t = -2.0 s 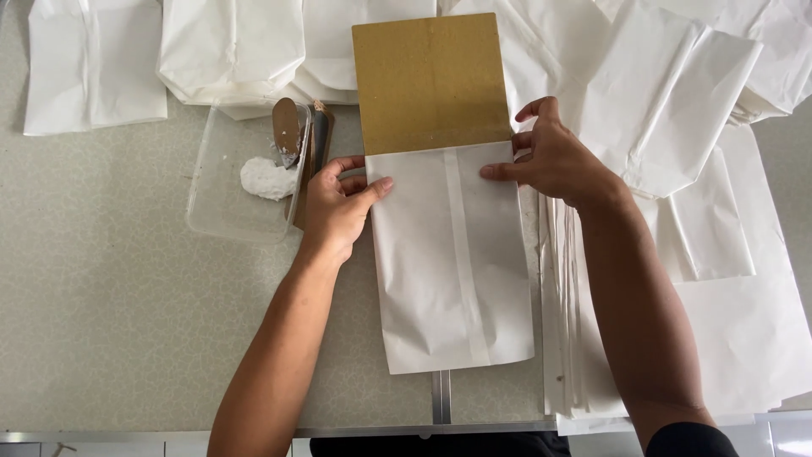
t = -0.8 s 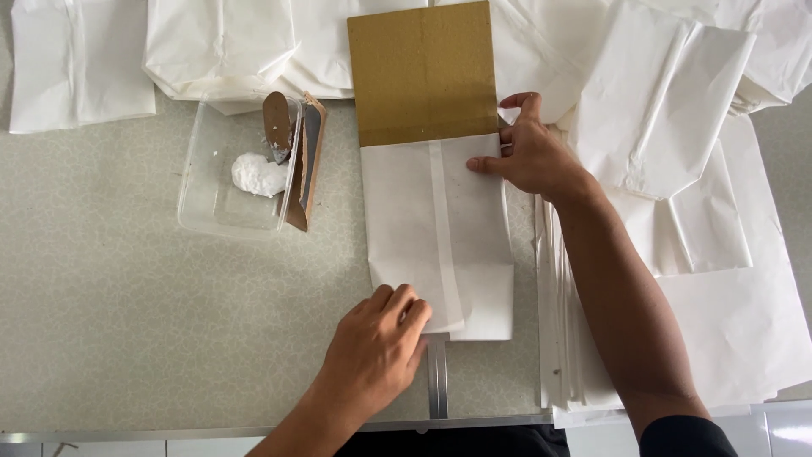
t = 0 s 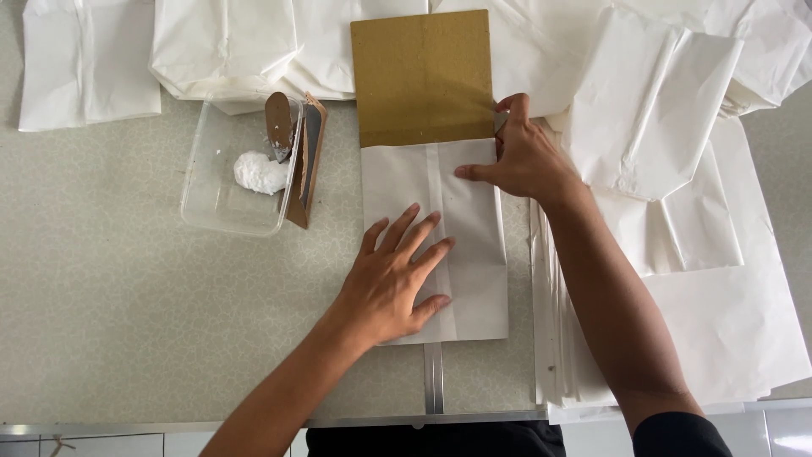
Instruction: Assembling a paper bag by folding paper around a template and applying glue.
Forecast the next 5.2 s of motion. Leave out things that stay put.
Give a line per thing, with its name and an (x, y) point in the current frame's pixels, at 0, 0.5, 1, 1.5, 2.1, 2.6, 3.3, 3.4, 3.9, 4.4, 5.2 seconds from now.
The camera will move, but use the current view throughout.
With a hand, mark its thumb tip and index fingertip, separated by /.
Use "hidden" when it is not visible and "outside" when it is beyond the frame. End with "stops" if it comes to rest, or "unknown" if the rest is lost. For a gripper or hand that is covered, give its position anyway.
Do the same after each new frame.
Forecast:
white paper bag sleeve: (441, 239) (442, 241) (440, 242) (448, 243) (456, 261) (480, 290) (432, 306) (440, 283) (500, 238) (498, 150) (448, 209)
golden cardboard template: (422, 79) (420, 77) (419, 79) (415, 78) (433, 94) (437, 92) (412, 118) (377, 103) (292, 174) (424, 342) (446, 349)
left hand: (444, 299)/(448, 246) (445, 282)/(444, 220) (446, 296)/(448, 221) (455, 302)/(457, 221) (443, 269)/(430, 228) (332, 165)/(379, 149) (370, 197)/(373, 181) (358, 190)/(357, 170) (257, 236)/(350, 181) (365, 221)/(417, 229) (416, 260)/(381, 255)
right hand: (463, 172)/(499, 112) (456, 172)/(499, 121) (467, 149)/(500, 107) (475, 159)/(502, 119) (490, 168)/(506, 107) (516, 175)/(518, 117) (523, 87)/(476, 118) (494, 122)/(467, 149) (516, 128)/(502, 129) (389, 222)/(404, 221) (471, 126)/(472, 111)

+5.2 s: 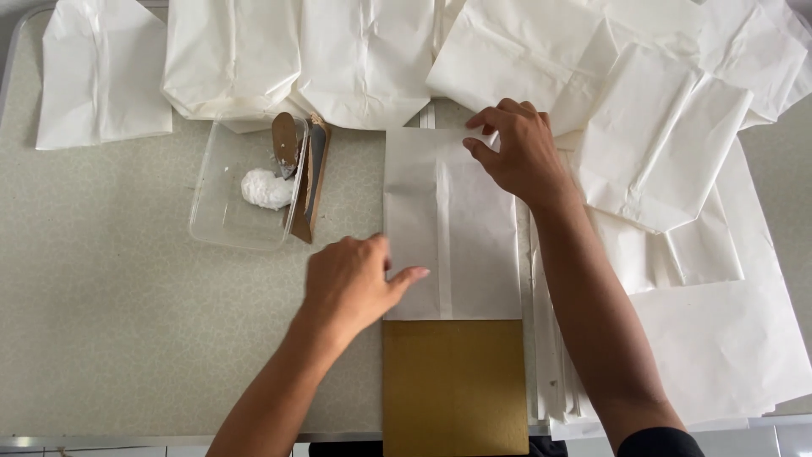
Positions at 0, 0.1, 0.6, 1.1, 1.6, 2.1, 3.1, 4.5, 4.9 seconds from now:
white paper bag sleeve: (450, 223) (451, 221) (451, 219) (450, 213) (448, 205) (449, 214) stops
left hand: (419, 275)/(385, 270) (450, 288)/(429, 273) (486, 286)/(481, 260) (480, 276)/(478, 245) (482, 265)/(477, 235) (446, 229)/(435, 211) (449, 227)/(421, 188) (435, 240)/(430, 241) (434, 215)/(438, 196)
right hand: (472, 144)/(473, 129) (465, 144)/(470, 135) (449, 155)/(448, 142) (453, 147)/(450, 140) (453, 184)/(442, 166) (456, 176)/(444, 158) (477, 194)/(478, 185) (451, 229)/(452, 226) (452, 234)/(454, 231)

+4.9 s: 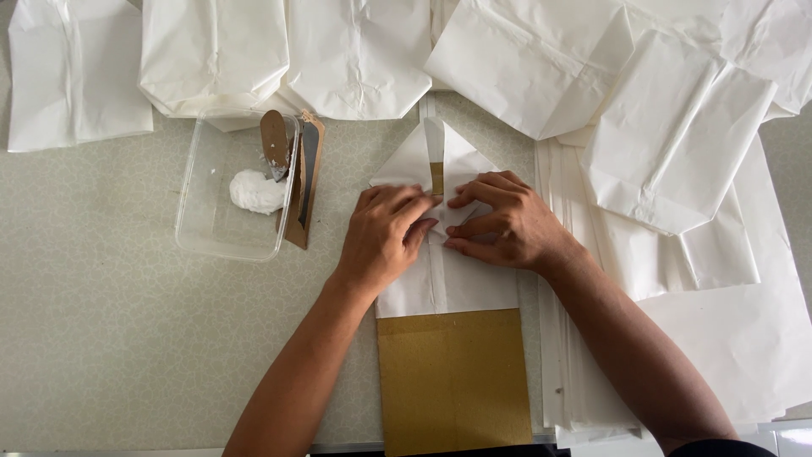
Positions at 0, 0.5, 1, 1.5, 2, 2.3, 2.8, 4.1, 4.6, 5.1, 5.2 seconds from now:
white paper bag sleeve: (445, 222) (447, 234) (449, 235) (451, 238) (451, 244) (451, 247) (441, 255) (447, 264) (440, 254) (446, 261) (442, 264)
brown cardboard glue spreader: (274, 141) (274, 141) (274, 141) (274, 141) (274, 141) (274, 141) (273, 144) (469, 228) (466, 251) (465, 236) (466, 244)
left hand: (434, 220)/(438, 201) (443, 234)/(438, 185) (435, 247)/(443, 188) (433, 229)/(439, 179) (438, 253)/(441, 185) (445, 254)/(439, 180) (441, 245)/(443, 172) (430, 246)/(435, 182) stops
right hand: (452, 241)/(455, 237) (460, 199)/(454, 165) (462, 203)/(448, 166) (463, 207)/(451, 162) (461, 217)/(451, 173) (442, 187)/(447, 160) (273, 124)/(262, 82) (466, 215)/(467, 199) (459, 241)/(455, 227) (458, 227)/(465, 213) (461, 235)/(465, 221)

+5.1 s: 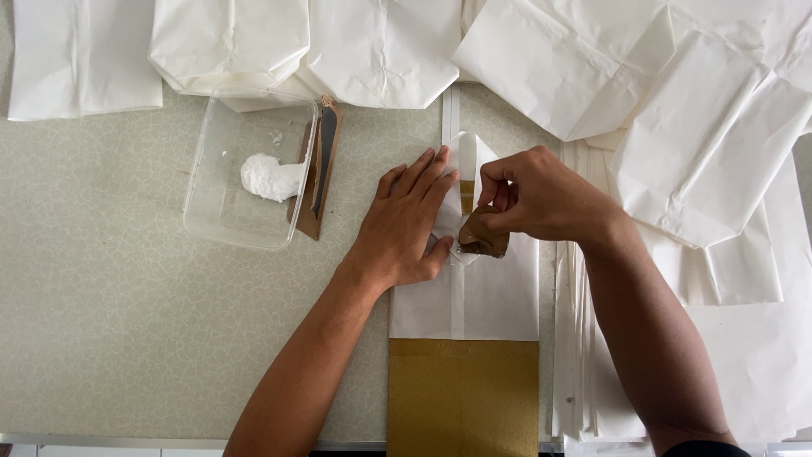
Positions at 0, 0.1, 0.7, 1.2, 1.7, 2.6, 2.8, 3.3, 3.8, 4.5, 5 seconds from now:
brown cardboard glue spreader: (483, 235) (483, 243) (481, 261) (483, 259) (481, 256) (292, 125) stops
left hand: (446, 244)/(456, 177) (446, 243)/(455, 178) (446, 244)/(455, 178) (444, 244)/(454, 177) (444, 244)/(454, 178) (439, 241)/(442, 198) (447, 243)/(454, 181) (449, 245)/(460, 176) (441, 200)/(440, 170) (452, 213)/(459, 161) (443, 191)/(450, 186)
right hand: (478, 225)/(486, 211) (481, 234)/(485, 220) (470, 259)/(471, 252) (474, 256)/(474, 254) (475, 247)/(472, 240) (347, 143)/(319, 132) (454, 140)/(436, 116) (491, 186)/(498, 166) (501, 192)/(499, 173) (490, 190)/(496, 180) (494, 191)/(489, 184)

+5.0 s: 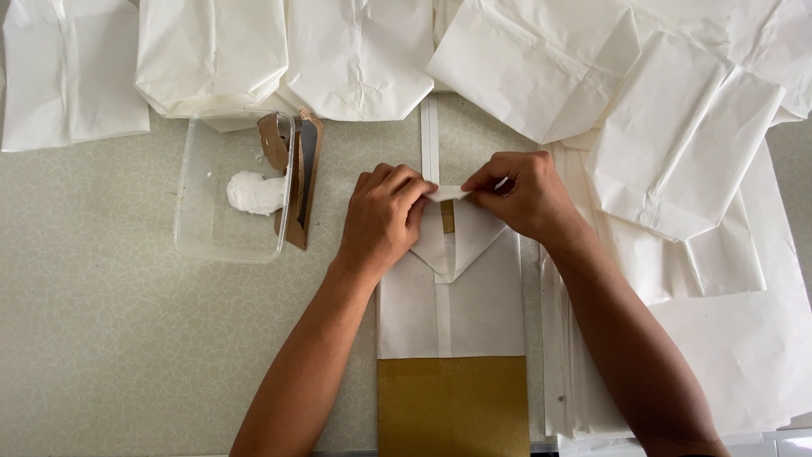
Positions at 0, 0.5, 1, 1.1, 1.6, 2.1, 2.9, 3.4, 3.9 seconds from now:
left hand: (424, 197)/(431, 192) (432, 216)/(434, 214) (437, 218)/(434, 226) (435, 223)/(435, 229) (423, 262)/(433, 231) (428, 257)/(422, 255) (424, 252)/(425, 247) (436, 237)/(429, 238) (435, 229)/(436, 216)
right hand: (474, 195)/(469, 188) (472, 209)/(467, 202) (470, 268)/(464, 214) (470, 274)/(464, 214) (482, 251)/(457, 211) (474, 254)/(472, 250) (483, 247)/(473, 246) (466, 230)/(476, 234) (464, 220)/(472, 223)

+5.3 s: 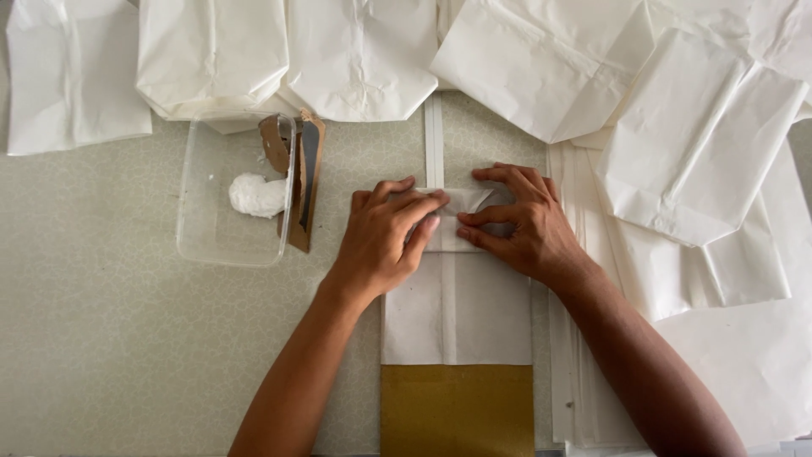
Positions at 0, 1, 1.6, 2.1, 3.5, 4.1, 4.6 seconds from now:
left hand: (429, 225)/(445, 204) (441, 216)/(447, 162) (418, 249)/(451, 183) (416, 251)/(450, 193) (432, 250)/(428, 237) (431, 251)/(430, 247) (436, 251)/(433, 248)
right hand: (463, 232)/(465, 224) (452, 217)/(462, 188) (462, 220)/(463, 176) (460, 220)/(459, 174) (476, 242)/(477, 224) (477, 250)/(474, 251) (479, 250)/(483, 242)

